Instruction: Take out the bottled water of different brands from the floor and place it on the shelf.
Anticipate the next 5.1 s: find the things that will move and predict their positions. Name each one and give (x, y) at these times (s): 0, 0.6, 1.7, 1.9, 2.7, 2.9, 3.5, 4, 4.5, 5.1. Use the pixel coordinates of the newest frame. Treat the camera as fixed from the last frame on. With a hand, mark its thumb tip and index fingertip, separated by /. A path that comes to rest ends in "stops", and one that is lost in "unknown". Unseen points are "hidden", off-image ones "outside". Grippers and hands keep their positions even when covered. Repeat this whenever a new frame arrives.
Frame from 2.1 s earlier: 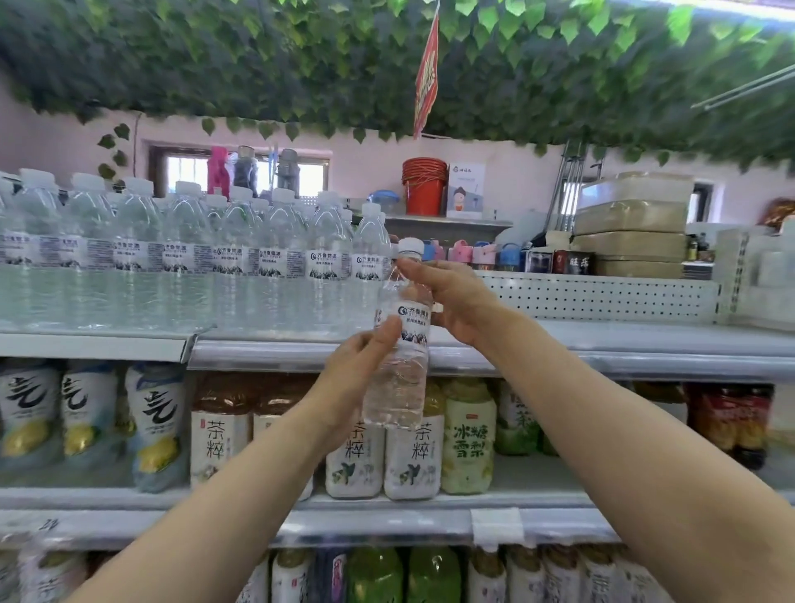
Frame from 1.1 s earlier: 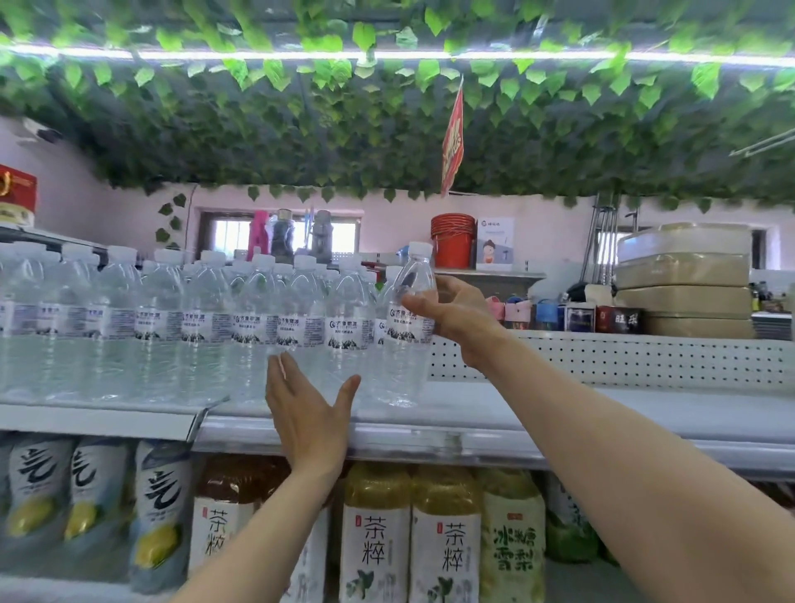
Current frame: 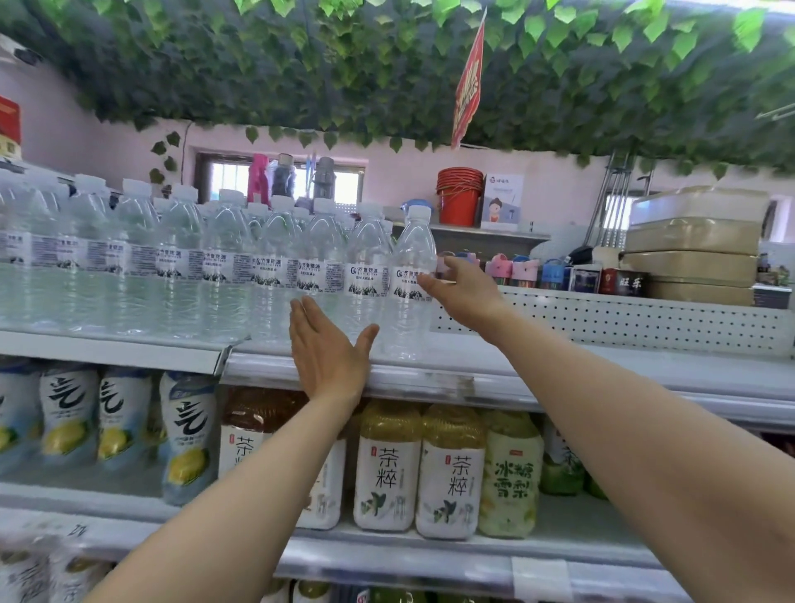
clear white-capped water bottle: (409, 286) (426, 276) stops
clear white-capped water bottle: hidden hidden outside outside outside outside outside outside outside (545, 379)
clear white-capped water bottle: hidden hidden outside outside outside outside outside outside outside (447, 499)
left hand: (372, 320)/(298, 296) (534, 338)/(479, 302) outside outside outside outside outside outside outside (447, 467)/(440, 444)
right hand: (416, 274)/(428, 265) (587, 350)/(596, 307) outside outside outside outside outside outside outside (534, 332)/(507, 344)

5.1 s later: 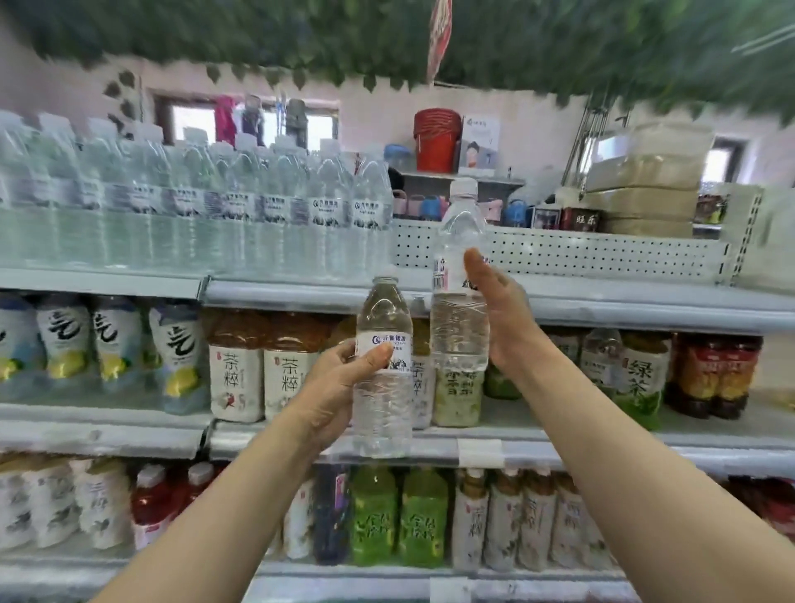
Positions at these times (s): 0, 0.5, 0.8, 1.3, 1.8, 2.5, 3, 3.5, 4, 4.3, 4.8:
clear white-capped water bottle: (461, 277) (438, 212) (418, 220) (412, 222) (417, 211) (417, 211) (417, 211) hidden hidden hidden hidden
clear white-capped water bottle: (384, 367) (365, 285) (371, 277) (373, 282) (389, 282) (441, 226) (429, 221) (407, 223) stops
left hand: (390, 353)/(390, 343) (373, 271)/(365, 275) (373, 271)/(371, 269) (377, 272)/(374, 270) (402, 271)/(388, 271) (413, 226)/(391, 220) (381, 248)/(315, 223) (381, 251)/(314, 224) (381, 252)/(315, 226) (372, 249)/(318, 231) (471, 281)/(423, 248)
right hand: (459, 245)/(447, 263) (429, 195)/(439, 206) (406, 211)/(416, 221) (401, 213)/(413, 224) (418, 189)/(417, 203) (451, 184)/(441, 179) (420, 191)/(432, 177) (395, 191)/(409, 182) (401, 190)/(419, 188) (428, 212)/(443, 191) (531, 295)/(543, 255)

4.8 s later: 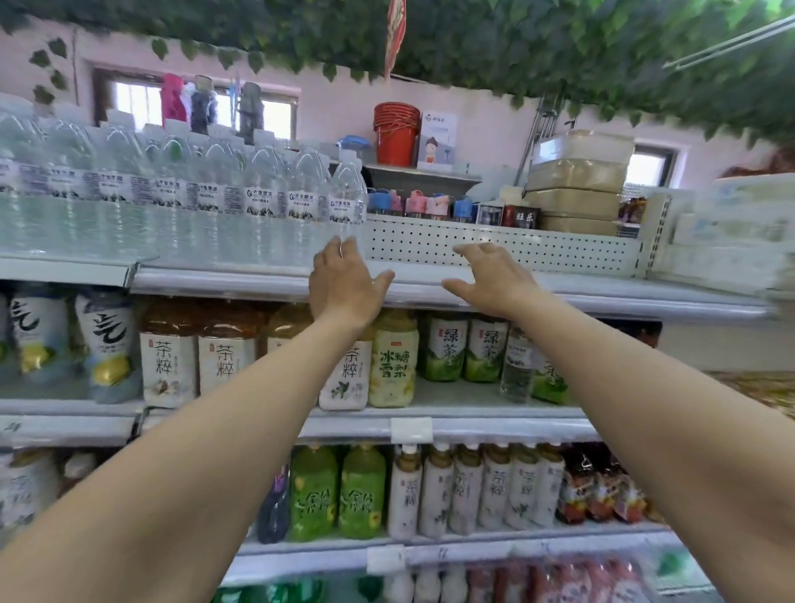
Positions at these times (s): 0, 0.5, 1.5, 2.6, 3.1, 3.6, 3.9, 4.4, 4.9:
clear white-capped water bottle: hidden hidden outside outside outside outside (728, 598) (606, 416) (462, 249)
clear white-capped water bottle: hidden hidden outside outside outside outside outside (517, 442) (391, 317)
left hand: (392, 268)/(349, 237) (538, 394)/(492, 363) outside outside outside outside outside (502, 430)/(479, 429) (413, 318)/(391, 309)
right hand: (447, 282)/(462, 246) (576, 396)/(580, 363) outside outside outside outside outside/(649, 579) (531, 416)/(517, 393) (438, 250)/(429, 247)

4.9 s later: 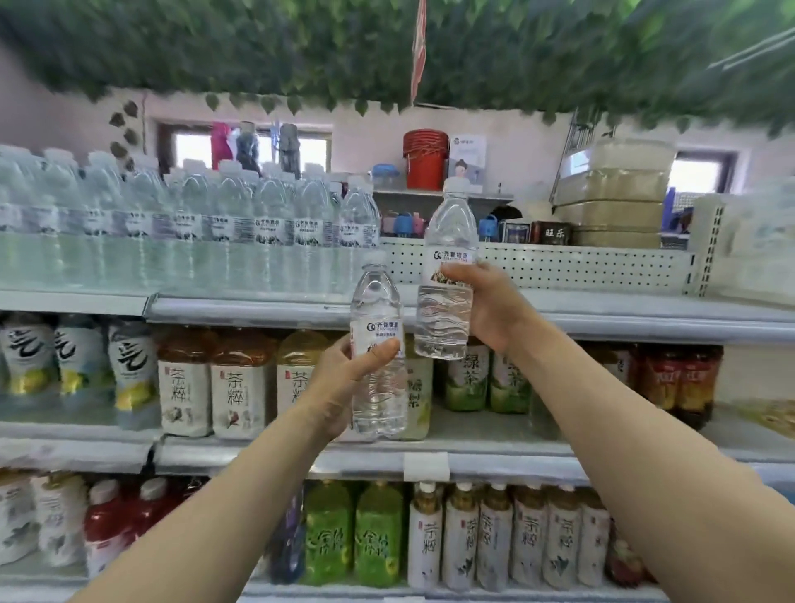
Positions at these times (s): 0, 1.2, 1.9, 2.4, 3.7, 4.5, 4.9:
clear white-capped water bottle: (447, 270) (353, 228) stops
clear white-capped water bottle: (378, 346) (322, 319) (347, 291) (390, 240) stops
left hand: (406, 346)/(391, 336) (346, 324)/(338, 312) (371, 293)/(363, 287) (407, 240)/(393, 239) (366, 261)/(295, 234) (362, 261)/(293, 237) (375, 265)/(343, 221)
right hand: (437, 272)/(431, 269) (341, 238)/(359, 226) (362, 209)/(366, 228) (391, 220)/(388, 194) (389, 225)/(402, 217) (396, 236)/(414, 223) (433, 259)/(442, 225)

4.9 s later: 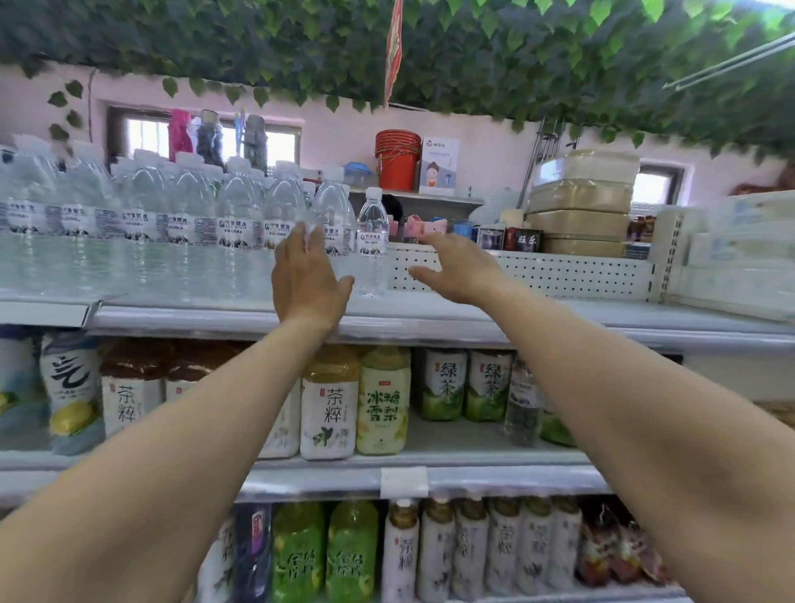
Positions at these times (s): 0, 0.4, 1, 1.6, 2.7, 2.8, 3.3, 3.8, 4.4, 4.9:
left hand: (353, 273)/(318, 225) (441, 310)/(405, 272) (574, 492)/(524, 458) outside outside outside outside outside outside outside
right hand: (414, 267)/(423, 231) (497, 308)/(506, 278) (634, 468)/(625, 432) outside outside outside outside outside outside outside

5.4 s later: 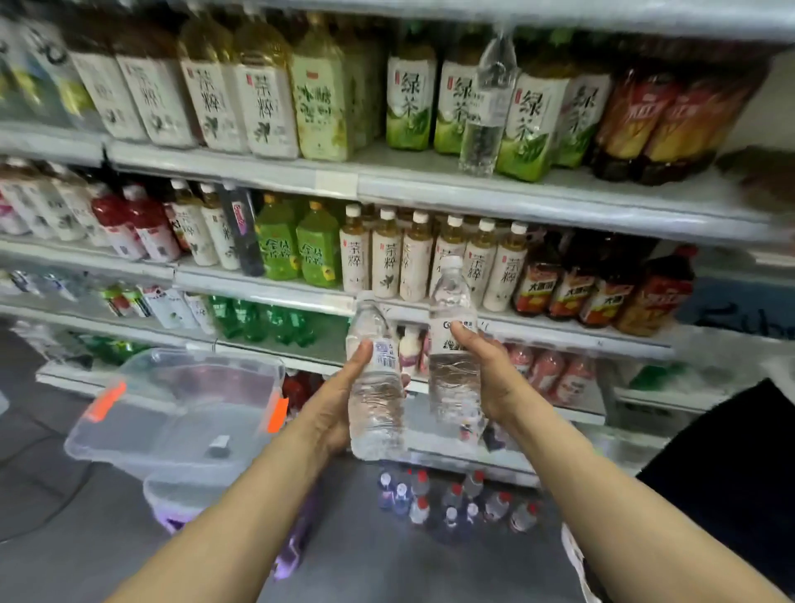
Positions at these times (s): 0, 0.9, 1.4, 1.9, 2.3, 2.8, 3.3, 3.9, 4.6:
clear white-capped water bottle: (455, 343) outside outside outside outside outside outside outside hidden
clear white-capped water bottle: (375, 378) outside outside outside outside outside outside outside outside
left hand: (382, 347)/(403, 361) outside outside outside outside outside outside outside outside
right hand: (450, 318)/(448, 316) outside outside outside outside outside outside outside outside

